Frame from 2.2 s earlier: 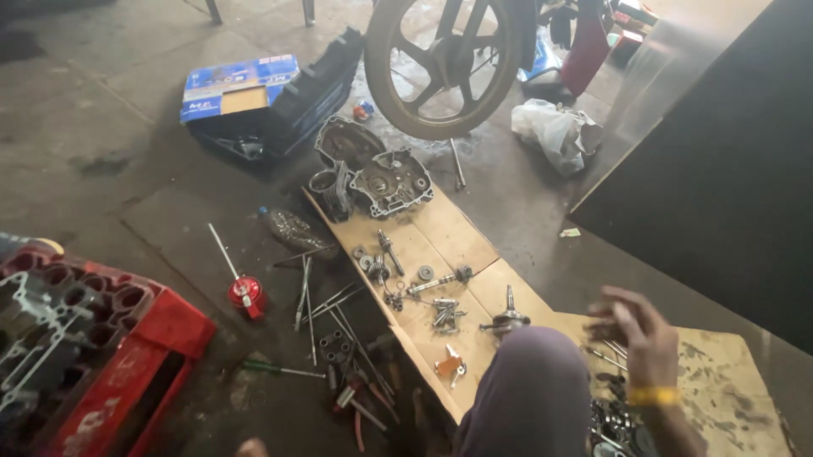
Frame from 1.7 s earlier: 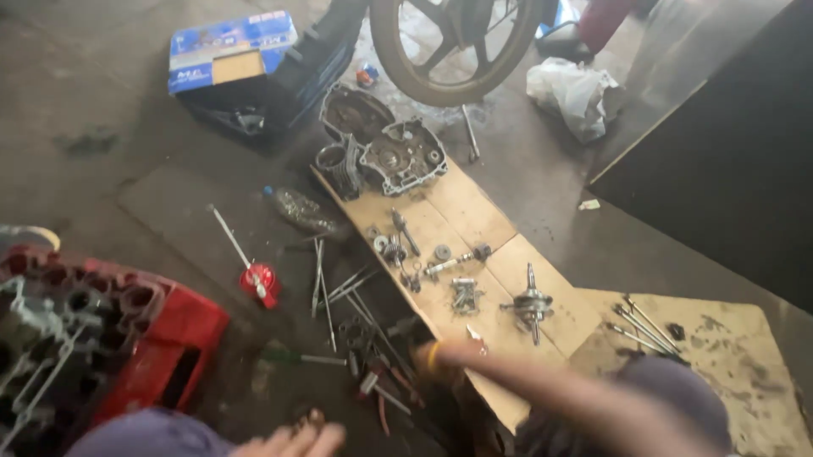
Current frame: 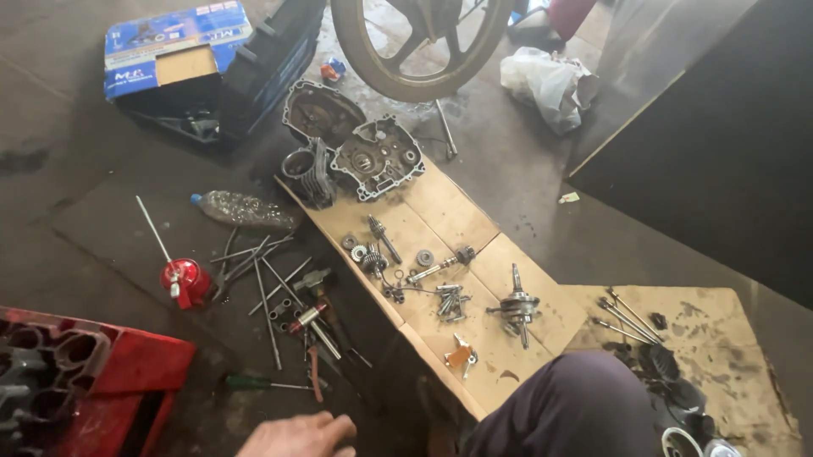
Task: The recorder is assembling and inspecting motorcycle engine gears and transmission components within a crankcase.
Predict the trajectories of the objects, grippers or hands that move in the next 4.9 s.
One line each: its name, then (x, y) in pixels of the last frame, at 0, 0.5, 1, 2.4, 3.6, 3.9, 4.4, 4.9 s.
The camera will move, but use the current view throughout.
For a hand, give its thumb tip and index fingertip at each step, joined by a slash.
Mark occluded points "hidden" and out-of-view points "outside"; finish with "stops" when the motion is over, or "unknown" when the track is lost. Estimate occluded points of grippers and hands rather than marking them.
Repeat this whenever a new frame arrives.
transmission shaft with gear cluster: (372, 263) (372, 263) (350, 259) (321, 262) (343, 312) (332, 347) (339, 347) (338, 355)
thin metal retaining ring: (399, 273) (399, 273) hidden (406, 287) (410, 275) (407, 304) (401, 318) (375, 340)

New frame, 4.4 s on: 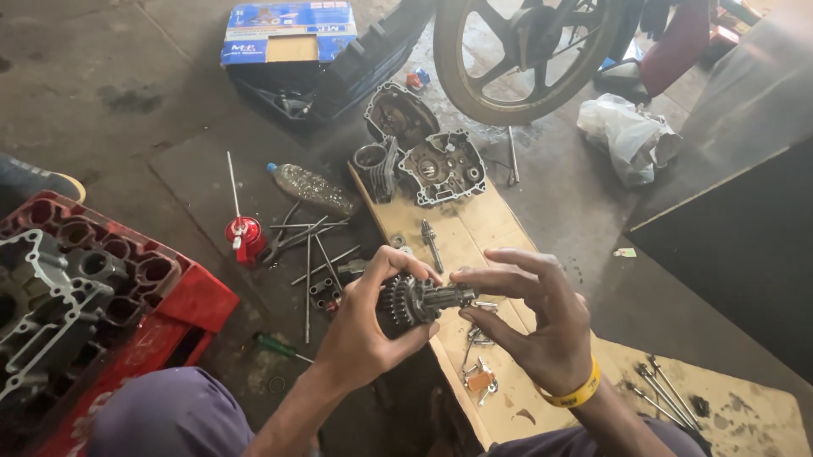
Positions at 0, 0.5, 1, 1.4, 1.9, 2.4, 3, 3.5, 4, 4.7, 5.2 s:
transmission shaft with gear cluster: (417, 301) (417, 306) (412, 259) (409, 248) (409, 243) (394, 237) (405, 246) (412, 254) (413, 254) (389, 242) (381, 235)
thin metal retaining ring: (466, 297) (445, 306) (429, 255) (419, 246) (416, 239) hidden hidden (423, 252) (424, 254) hidden hidden
left hand: (437, 326)/(421, 278) (434, 338)/(419, 284) (426, 283)/(416, 239) (420, 273)/(411, 215) (424, 269)/(416, 205) (408, 261)/(396, 205) (422, 271)/(402, 217) (430, 271)/(416, 229) (432, 275)/(420, 231) (407, 267)/(387, 217) (402, 263)/(380, 214)
right hand: (467, 316)/(491, 257) (448, 332)/(493, 252) (433, 272)/(436, 228) (424, 257)/(423, 220) (419, 257)/(422, 220) (531, 208)/(517, 204) (496, 245)/(478, 238) (430, 269)/(429, 232) (431, 279)/(430, 236) unknown

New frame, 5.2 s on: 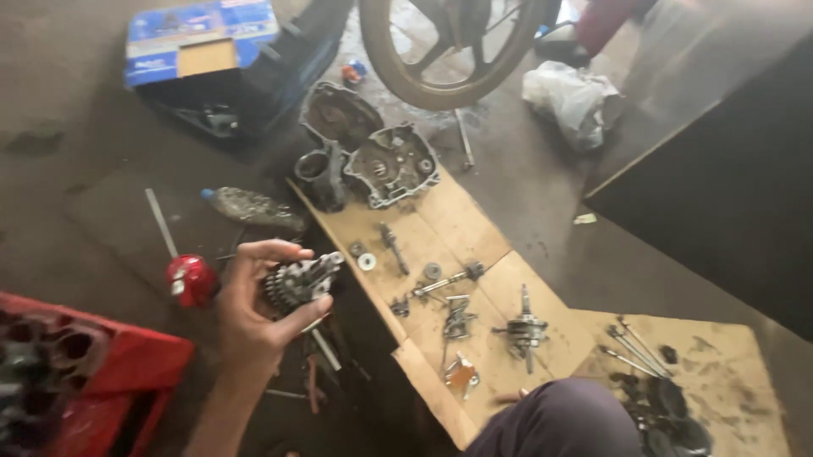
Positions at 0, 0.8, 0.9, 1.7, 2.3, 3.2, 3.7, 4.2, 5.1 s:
transmission shaft with gear cluster: (300, 282) (304, 282) (306, 280) (302, 277) (357, 307) (367, 311) (376, 323) (373, 319) (369, 319)
dull grey gear: (432, 270) (432, 270) (432, 270) (414, 231) (453, 277) (452, 290) (456, 303) (443, 300) (421, 301)
left hand: (330, 306)/(296, 256) (332, 297)/(304, 254) (332, 296)/(305, 254) (330, 289)/(303, 251) (384, 322)/(355, 276) (389, 326)/(367, 282) (391, 339)/(379, 290) (389, 334)/(373, 287) (390, 332)/(371, 286)

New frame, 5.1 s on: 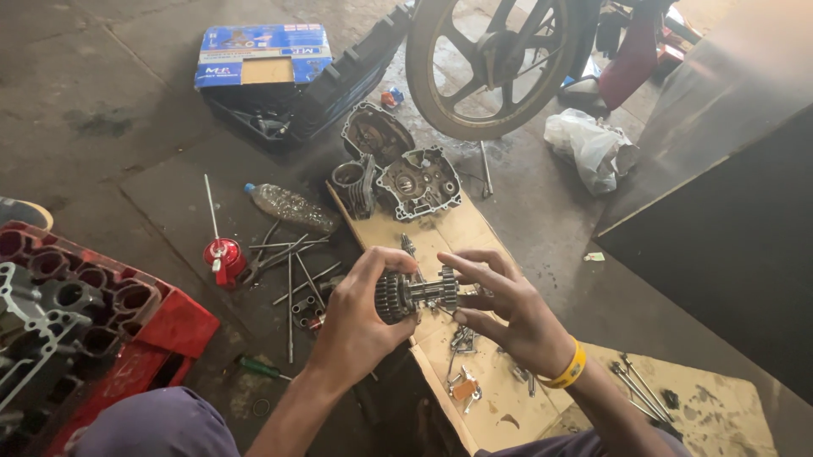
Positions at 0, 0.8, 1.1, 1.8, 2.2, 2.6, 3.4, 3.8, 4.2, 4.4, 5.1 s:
transmission shaft with gear cluster: (404, 296) (406, 299) (404, 300) (385, 294) (364, 270) (365, 268) (326, 255) (309, 258) (315, 259) (318, 255) (375, 269)
dull grey gear: (448, 288) (447, 297) (427, 299) (415, 287) (382, 260) (377, 258) (328, 248) (312, 258) (320, 259) (323, 254) (388, 266)
thin metal washer: hidden hidden hidden hidden hidden hidden (418, 301) (418, 301) (418, 301) (412, 300) (401, 249)
left hand: (419, 311)/(410, 267) (417, 314)/(409, 266) (425, 319)/(413, 263) (412, 315)/(390, 254) (390, 288)/(367, 232) (397, 287)/(368, 223) (357, 267)/(346, 230) (337, 270)/(320, 227) (340, 273)/(324, 228) (343, 269)/(329, 226) (400, 285)/(391, 239)
right hand: (458, 318)/(443, 255) (455, 326)/(438, 268) (437, 334)/(427, 268) (518, 248)/(492, 315) (524, 234)/(492, 270) (436, 244)/(409, 234) (437, 284)/(427, 280) (431, 298)/(426, 295) (419, 314)/(417, 301) (413, 317)/(414, 306) (413, 284)/(419, 260)

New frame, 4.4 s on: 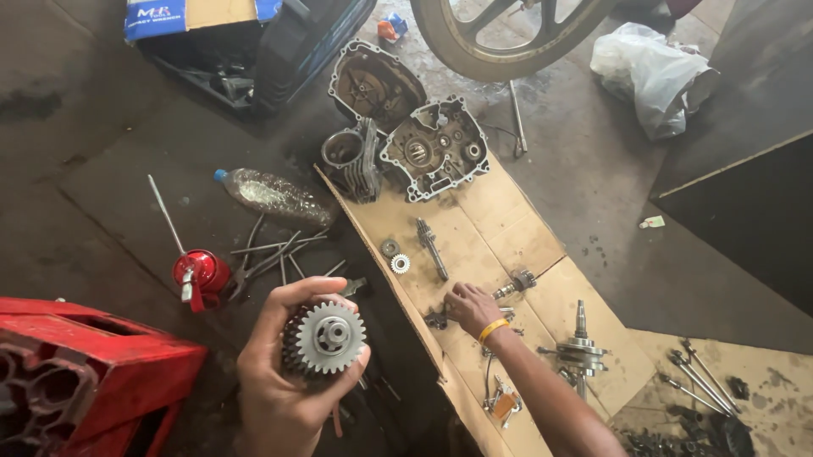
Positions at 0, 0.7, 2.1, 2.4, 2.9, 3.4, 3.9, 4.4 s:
transmission shaft with gear cluster: (323, 339) (417, 386) (433, 409) (429, 405) (425, 405) (414, 391) (288, 398) (311, 390)
dull grey gear: (330, 336) (439, 380) (453, 403) (449, 400) (446, 398) (430, 384) (301, 385) (322, 391)
thin metal washer: (448, 306) outside outside outside outside outside outside (295, 402)
left hand: (364, 354)/(335, 288) (460, 406)/(442, 338) (485, 437)/(467, 356) (483, 441)/(463, 356) (480, 439)/(456, 353) (465, 418)/(439, 339) (356, 407)/(309, 336) (354, 396)/(315, 324)
right hand: (447, 314)/(448, 302) (490, 436)/(500, 394) (476, 448)/(460, 379) (468, 440)/(462, 381) (454, 453)/(462, 389) (499, 418)/(469, 358) (488, 293)/(463, 285) (387, 254)/(383, 246)

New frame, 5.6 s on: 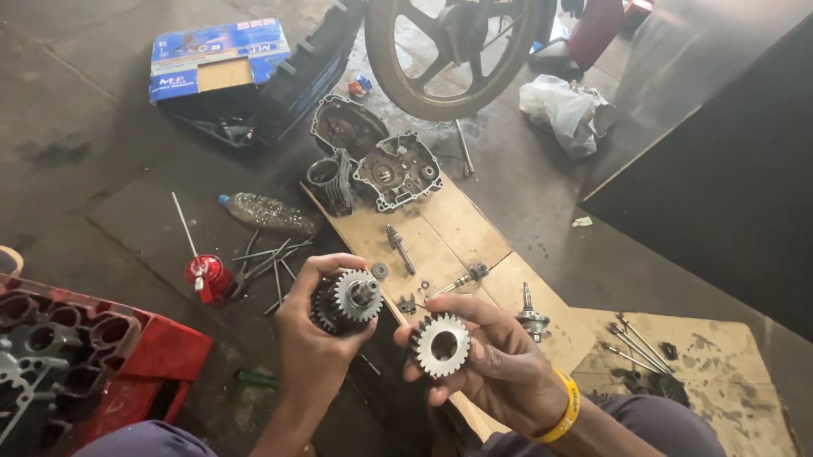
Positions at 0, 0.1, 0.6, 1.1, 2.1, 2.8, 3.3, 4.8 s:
transmission shaft with gear cluster: (344, 301) (344, 304) (347, 308) (360, 313) (373, 322) (377, 319) (372, 320) (380, 327)
dull grey gear: (358, 294) (356, 297) (360, 303) (374, 311) (382, 320) (386, 316) (381, 320) (385, 327)
thin metal washer: (361, 293) (360, 296) (362, 301) (378, 310) hidden hidden hidden hidden
shiny silver gear: (441, 344) (440, 353) (438, 315) (442, 308) (406, 316) (408, 311) (404, 316) (408, 331)
left hand: (377, 316)/(359, 269) (377, 319)/(357, 271) (377, 324)/(360, 279) (385, 331)/(374, 281) (401, 329)/(384, 281) (400, 323)/(383, 280) (407, 328)/(385, 278) (407, 338)/(397, 285)
right hand: (478, 342)/(433, 299) (479, 349)/(432, 304) (433, 354)/(468, 266) (435, 343)/(496, 241) (417, 352)/(402, 286) (412, 332)/(414, 293) (418, 342)/(398, 292) (368, 369)/(422, 303)

